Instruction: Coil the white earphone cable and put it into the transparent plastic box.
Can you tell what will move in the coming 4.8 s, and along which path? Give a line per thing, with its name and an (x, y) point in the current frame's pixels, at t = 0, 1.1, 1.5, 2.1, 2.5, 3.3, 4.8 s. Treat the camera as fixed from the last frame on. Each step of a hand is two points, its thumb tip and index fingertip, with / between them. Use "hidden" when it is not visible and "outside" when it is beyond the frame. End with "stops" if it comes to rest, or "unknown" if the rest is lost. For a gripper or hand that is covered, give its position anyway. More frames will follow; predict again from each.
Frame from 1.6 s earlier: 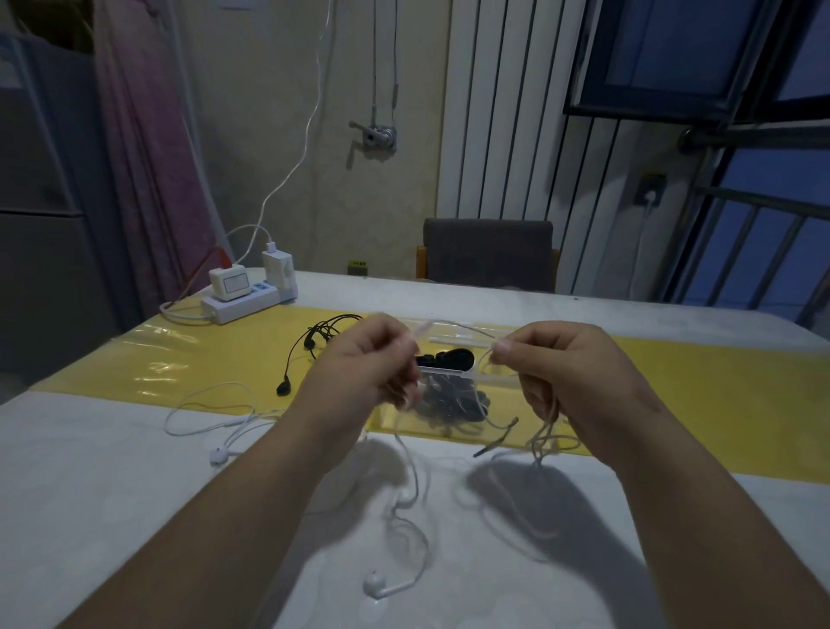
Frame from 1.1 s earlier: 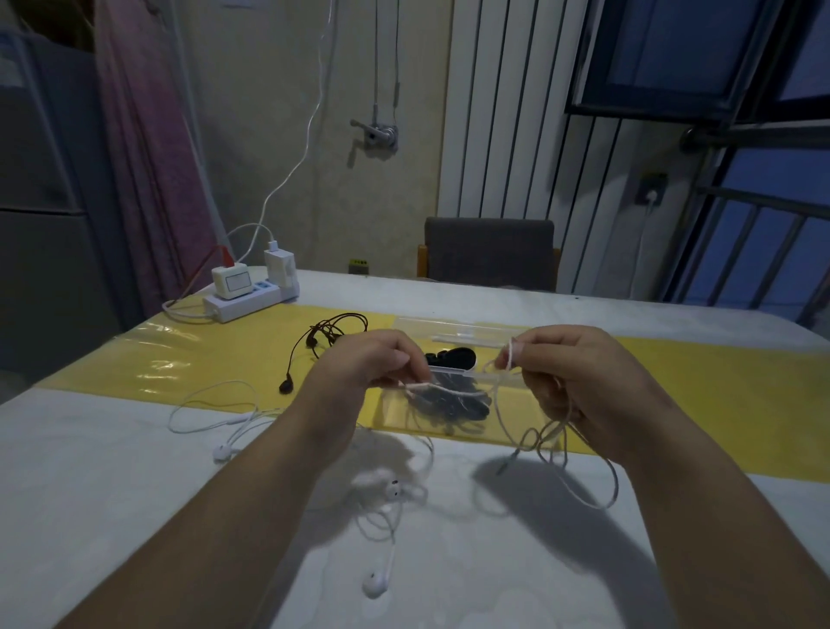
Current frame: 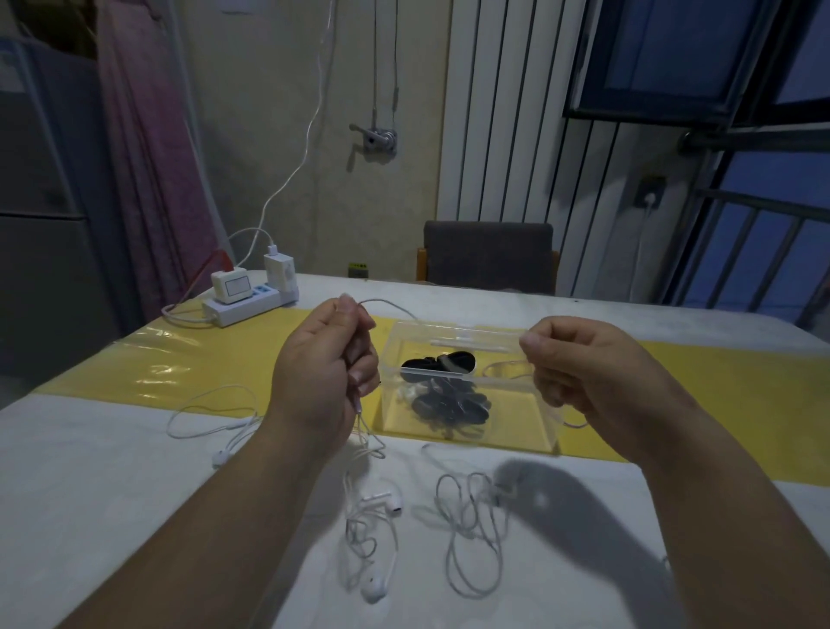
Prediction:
white wired earphones: (409, 315) (445, 421) (442, 434) (455, 434) (472, 376) (476, 382) (490, 416)
left hand: (352, 301)/(372, 326) (394, 327)/(417, 336) (402, 334)/(423, 341) (399, 326)/(415, 326) (313, 314)/(332, 310) (465, 367)/(465, 365) (428, 339)/(427, 330)
right hand: (521, 339)/(531, 362) (443, 389)/(446, 400) (460, 356)/(459, 369) (444, 392)/(435, 398) (490, 374)/(516, 399) (467, 364)/(474, 391) (482, 385)/(493, 373)

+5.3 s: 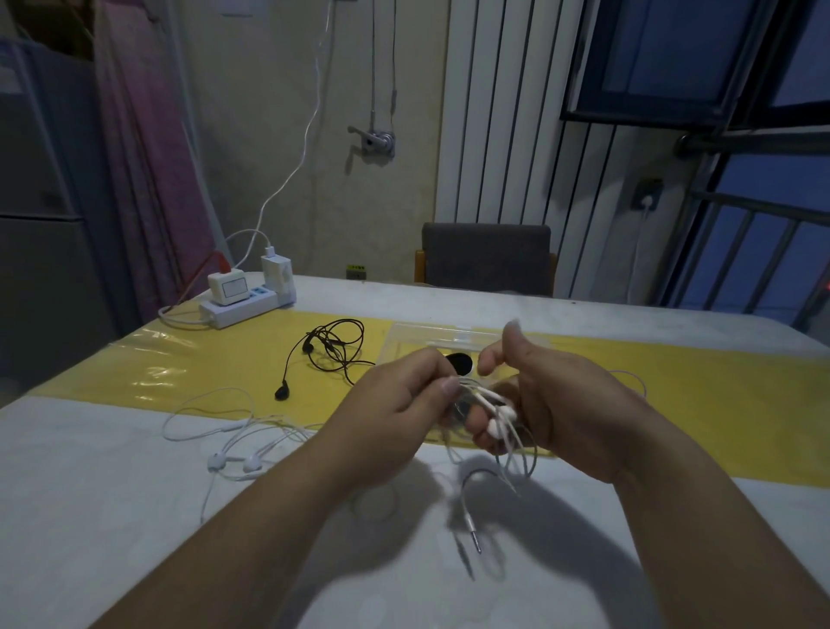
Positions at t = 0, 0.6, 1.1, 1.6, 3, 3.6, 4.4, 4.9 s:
white wired earphones: (493, 412) (476, 397) (481, 384) (480, 386) (462, 395) (450, 401) (457, 414) (471, 397)
left hand: (453, 380)/(451, 398) (440, 353)/(432, 377) (434, 354)/(429, 385) (406, 334)/(402, 373) (409, 338)/(400, 379) (368, 327)/(359, 368) stops
right hand: (499, 330)/(479, 374) (475, 422)/(477, 403) (529, 317)/(541, 347) (545, 305)/(549, 316) (485, 379)/(484, 337) (480, 421)/(472, 383) (474, 395)/(481, 414) (502, 354)/(496, 386)

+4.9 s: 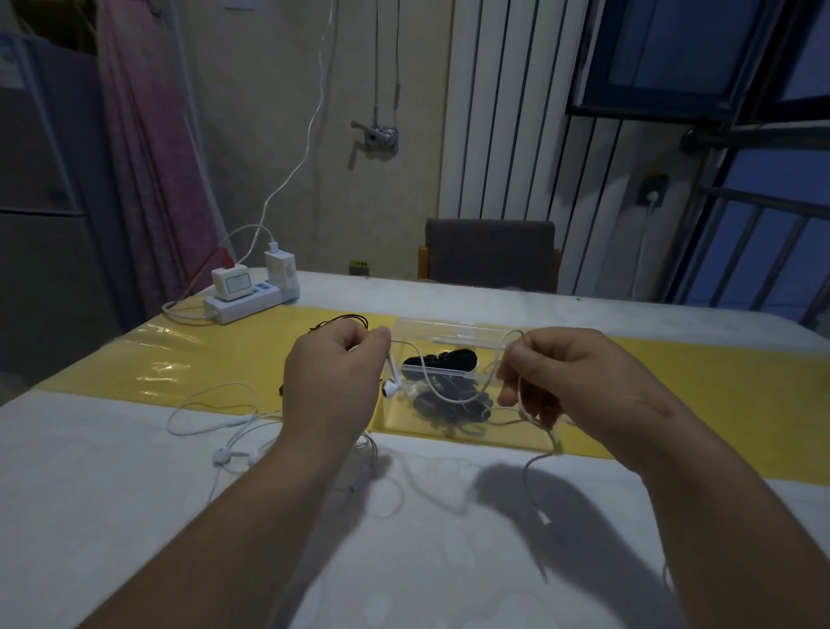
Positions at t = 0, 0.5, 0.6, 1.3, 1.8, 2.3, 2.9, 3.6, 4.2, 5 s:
white wired earphones: (477, 393) (480, 401) (478, 401) (480, 380) (489, 371) (472, 375) (456, 381) (456, 377) (459, 387) (458, 399)
left hand: (379, 325)/(365, 366) (407, 340)/(384, 370) (408, 338)/(380, 366) (404, 338)/(379, 367) (406, 333)/(378, 364) (399, 321)/(392, 364) (433, 346)/(425, 385) (437, 341)/(414, 381) (406, 323)/(402, 361) (390, 361)/(399, 348)
right hand: (509, 350)/(503, 382) (499, 336)/(488, 361) (496, 338)/(482, 360) (521, 326)/(502, 340) (523, 329)/(522, 334) (508, 328)/(501, 362) (479, 347)/(477, 384) (441, 403)/(460, 403) (496, 382)/(507, 383) (493, 340)/(493, 382)

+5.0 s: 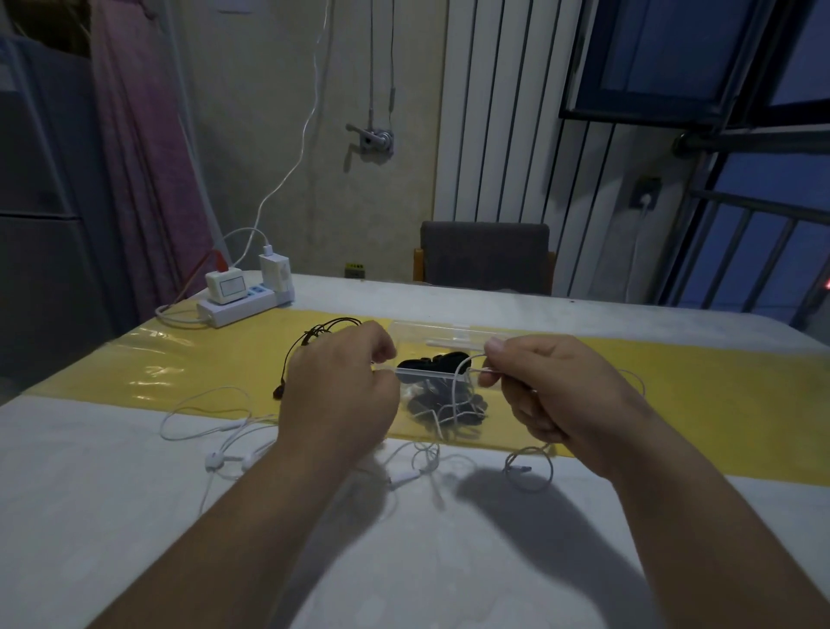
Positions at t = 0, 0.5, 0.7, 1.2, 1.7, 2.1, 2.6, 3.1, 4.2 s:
white wired earphones: (451, 402) (446, 407) (452, 397) (450, 396) (449, 399) (451, 392) (454, 384) (443, 371) (435, 380)
left hand: (383, 364)/(393, 351) (414, 341)/(422, 360) (356, 312)/(366, 327) (371, 348)/(374, 339) (390, 333)/(398, 357) (369, 322)/(375, 349) (449, 369)/(448, 393) (427, 355)/(429, 376) (415, 338)/(416, 361)
right hand: (486, 343)/(485, 385) (481, 349)/(485, 392) (491, 340)/(496, 384) (485, 346)/(495, 388) (476, 349)/(484, 392) (474, 370)/(464, 387) (465, 381)/(460, 388) (475, 376)/(478, 357) (504, 386)/(477, 381)

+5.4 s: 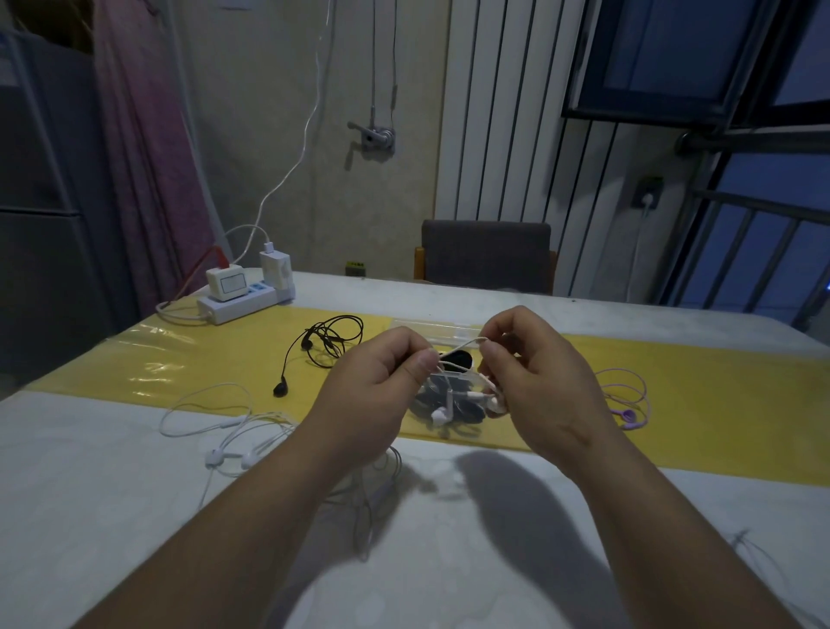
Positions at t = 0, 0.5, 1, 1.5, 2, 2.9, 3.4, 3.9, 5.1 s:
white wired earphones: (444, 383) (442, 383) (446, 384) (443, 386) (438, 384) (461, 370) (487, 348) (472, 382) (427, 353)
left hand: (427, 352)/(430, 375) (427, 352)/(431, 373) (434, 353)/(431, 374) (434, 347)/(429, 374) (431, 350)/(427, 372) (438, 353)/(423, 379) (454, 376)/(438, 403) (426, 377)/(433, 392) (342, 300)/(362, 316)
right hand: (486, 338)/(481, 347) (496, 336)/(482, 336) (480, 366)/(478, 385) (500, 379)/(488, 367) (462, 395)/(434, 386) (497, 409)/(461, 386) (592, 278)/(587, 318) (533, 318)/(535, 348) (466, 415)/(477, 413)

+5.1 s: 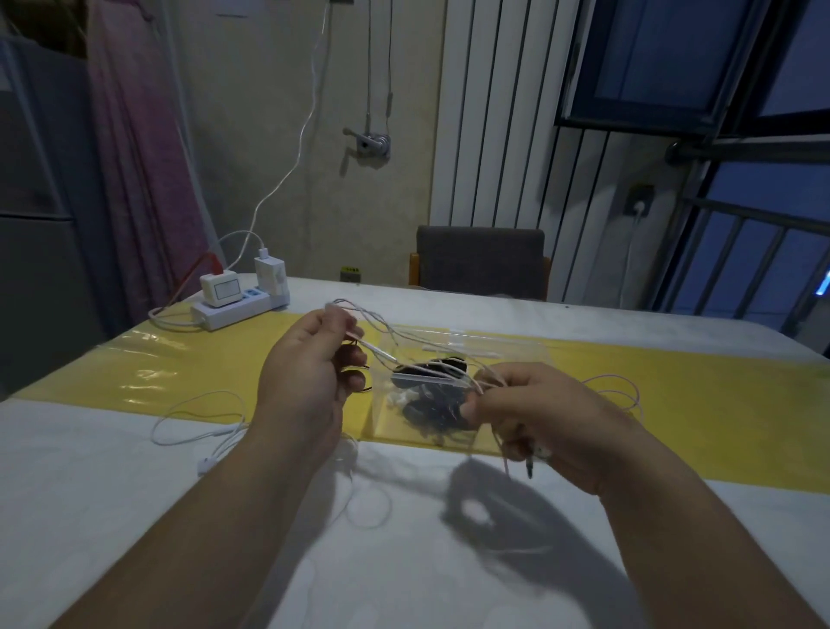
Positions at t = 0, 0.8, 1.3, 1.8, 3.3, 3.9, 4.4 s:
white wired earphones: (421, 361) (421, 355) (435, 335) (436, 333) (447, 422) (465, 407) (478, 385)
left hand: (337, 307)/(357, 323) (295, 288)/(326, 331) (313, 305)/(340, 317) (312, 297)/(337, 300) (416, 346)/(420, 387) (438, 378)/(434, 361) (424, 383)/(439, 379)
right hand: (460, 423)/(471, 421) (500, 371)/(512, 401) (544, 337)/(532, 354) (552, 343)/(562, 376) (459, 348)/(462, 368) (495, 312)/(477, 376) (500, 352)/(504, 341)

